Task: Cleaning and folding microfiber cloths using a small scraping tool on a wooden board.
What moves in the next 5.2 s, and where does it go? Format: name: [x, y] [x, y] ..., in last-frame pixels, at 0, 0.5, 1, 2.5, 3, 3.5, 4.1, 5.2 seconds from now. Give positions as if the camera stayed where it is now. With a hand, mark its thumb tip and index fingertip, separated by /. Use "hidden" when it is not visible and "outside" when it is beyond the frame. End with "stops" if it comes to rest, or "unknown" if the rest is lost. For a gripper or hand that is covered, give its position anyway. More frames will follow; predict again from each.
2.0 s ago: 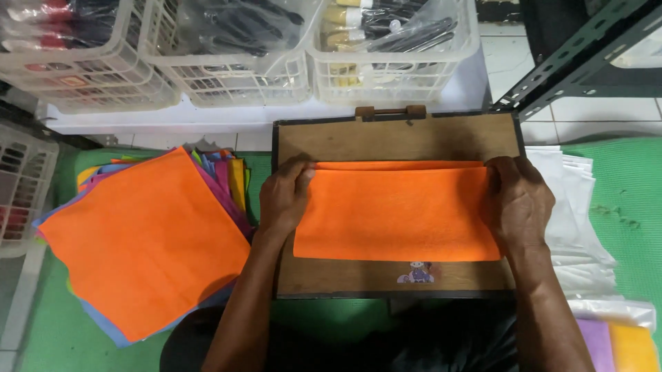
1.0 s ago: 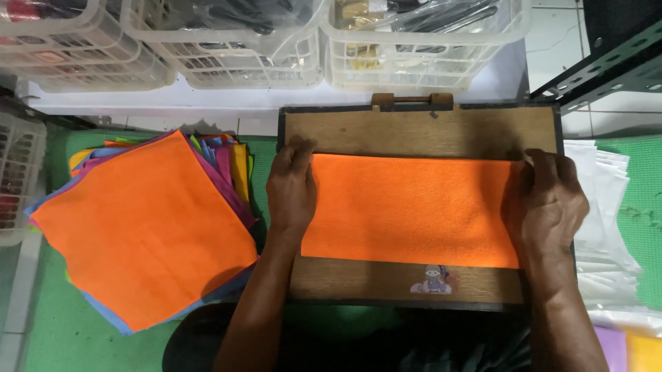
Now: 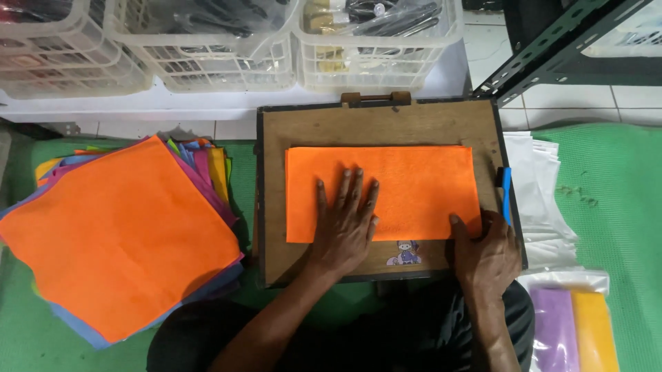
orange microfiber cloth: [382, 192] [381, 192] [385, 192] [367, 196] stops
left hand: [376, 217]/[378, 181] [400, 240]/[412, 205] [411, 246]/[403, 198] [420, 174]/[403, 146] [414, 173]/[406, 152] [416, 167]/[415, 163] [416, 164]/[419, 171] [416, 166]/[407, 161]
right hand: [446, 223]/[483, 217] [459, 217]/[510, 208] [461, 214]/[476, 213] [426, 224]/[427, 206] [410, 228]/[436, 202] [428, 203]/[430, 197] [418, 209]/[419, 193] [418, 238]/[419, 221]

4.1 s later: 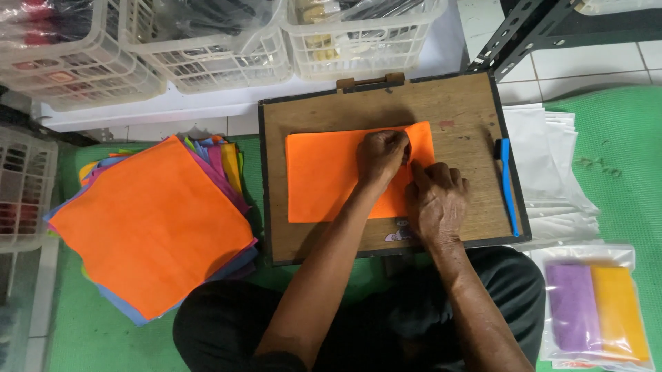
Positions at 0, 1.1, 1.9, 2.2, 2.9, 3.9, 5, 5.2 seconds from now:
orange microfiber cloth: [357, 174] [358, 173] [356, 173] [355, 175] [350, 174] [340, 175] stops
left hand: [407, 139]/[411, 147] [411, 143]/[403, 139] [405, 136]/[404, 125] [395, 132]/[406, 111] [403, 172]/[400, 140] [371, 145]/[364, 139] [363, 147]/[352, 121] [355, 150]/[333, 131]
right hand: [411, 184]/[412, 168] [408, 210]/[408, 193] [395, 211]/[397, 192] [385, 231]/[394, 195] [396, 201]/[421, 197] [376, 216]/[368, 181] [363, 202]/[392, 180] [355, 204]/[384, 186]

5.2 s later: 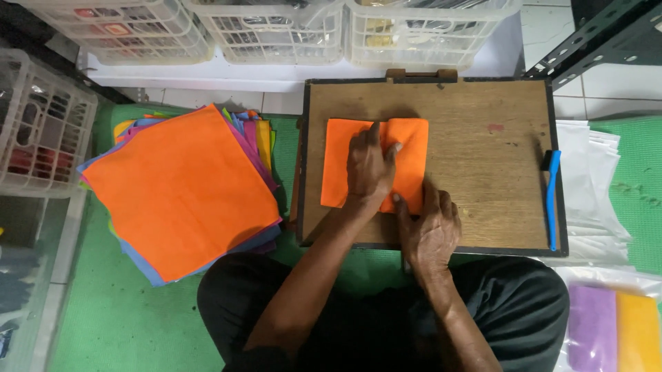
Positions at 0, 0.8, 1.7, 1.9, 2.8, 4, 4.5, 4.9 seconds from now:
orange microfiber cloth: [375, 164] [374, 163] [355, 154] [356, 156] [363, 160] [356, 158] [350, 160] [385, 172]
left hand: [398, 143]/[378, 121] [401, 151]/[389, 154] [356, 147]/[338, 119] [350, 146]/[324, 126] [346, 161]/[327, 144] [339, 172]/[339, 166] [332, 174]/[340, 174] [338, 182]/[341, 184]
right hand: [393, 197]/[424, 183] [383, 197]/[415, 182] [358, 198]/[352, 161] [360, 206]/[355, 162] [375, 190]/[391, 155] [362, 205]/[361, 158] [353, 198]/[338, 162] [422, 198]/[468, 184]

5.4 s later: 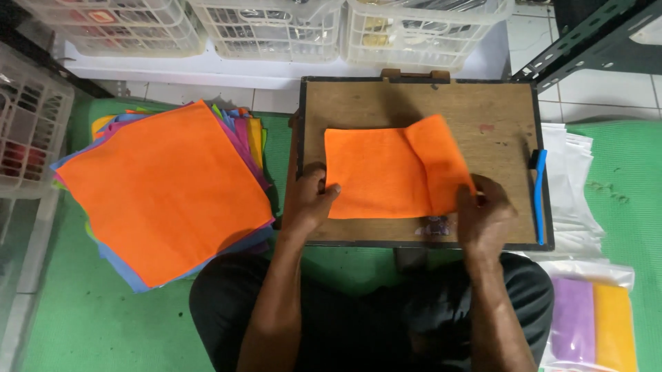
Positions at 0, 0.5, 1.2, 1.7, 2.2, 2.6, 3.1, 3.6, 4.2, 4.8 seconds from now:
orange microfiber cloth: [398, 172] [413, 175] [414, 176] [371, 172] [369, 172] [370, 176] [368, 174] [365, 180] [366, 179] [357, 181]
left hand: [338, 188]/[328, 191] [340, 188]/[325, 193] [332, 185]/[325, 190] [334, 182]/[335, 190] [325, 173]/[331, 193] [335, 187]/[331, 198] [335, 184]/[331, 187] [335, 196]/[319, 180] [373, 163]/[373, 159] [368, 162]/[363, 155]
right hand: [463, 187]/[470, 175] [458, 194]/[521, 176] [488, 198]/[509, 201] [343, 194]/[332, 171] [326, 205]/[324, 183] [357, 237]/[366, 186] [350, 234]/[375, 180] [390, 211]/[409, 190] [381, 207]/[397, 197] [371, 215]/[369, 187]

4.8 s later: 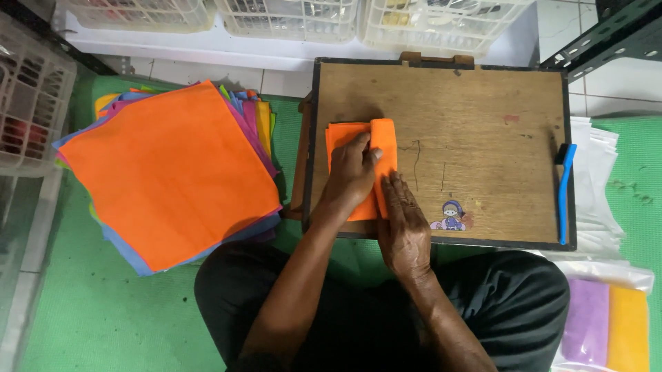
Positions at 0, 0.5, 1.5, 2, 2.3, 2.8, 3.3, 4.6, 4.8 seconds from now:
orange microfiber cloth: [369, 170] [368, 169] [363, 168] [359, 168] [359, 167] [366, 165] [363, 168] [401, 188] [422, 209]
left hand: [381, 151]/[376, 143] [379, 152]/[367, 115] [358, 149]/[360, 127] [350, 161]/[325, 147] [349, 156]/[326, 141] [363, 161]/[347, 163] [356, 162]/[329, 133] [404, 178]/[385, 150] [402, 193]/[394, 162]
right hand: [383, 207]/[383, 178] [377, 209]/[377, 185] [361, 205]/[369, 180] [359, 203]/[361, 177] [359, 201]/[360, 178] [361, 202]/[363, 184] [372, 197]/[405, 170] [420, 212]/[419, 198] [449, 219]/[442, 209]

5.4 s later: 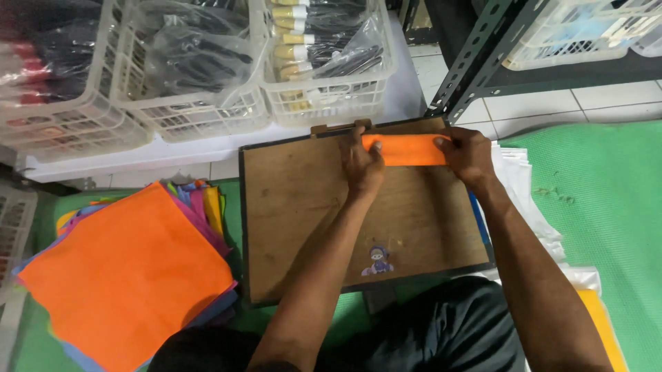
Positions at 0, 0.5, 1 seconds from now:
orange microfiber cloth: [407, 150] [399, 135] [404, 137]
left hand: [377, 142]/[361, 126] [398, 153]/[399, 125] [395, 156]/[384, 123]
right hand: [436, 140]/[438, 132] [405, 145]/[414, 118] [409, 160]/[431, 120]

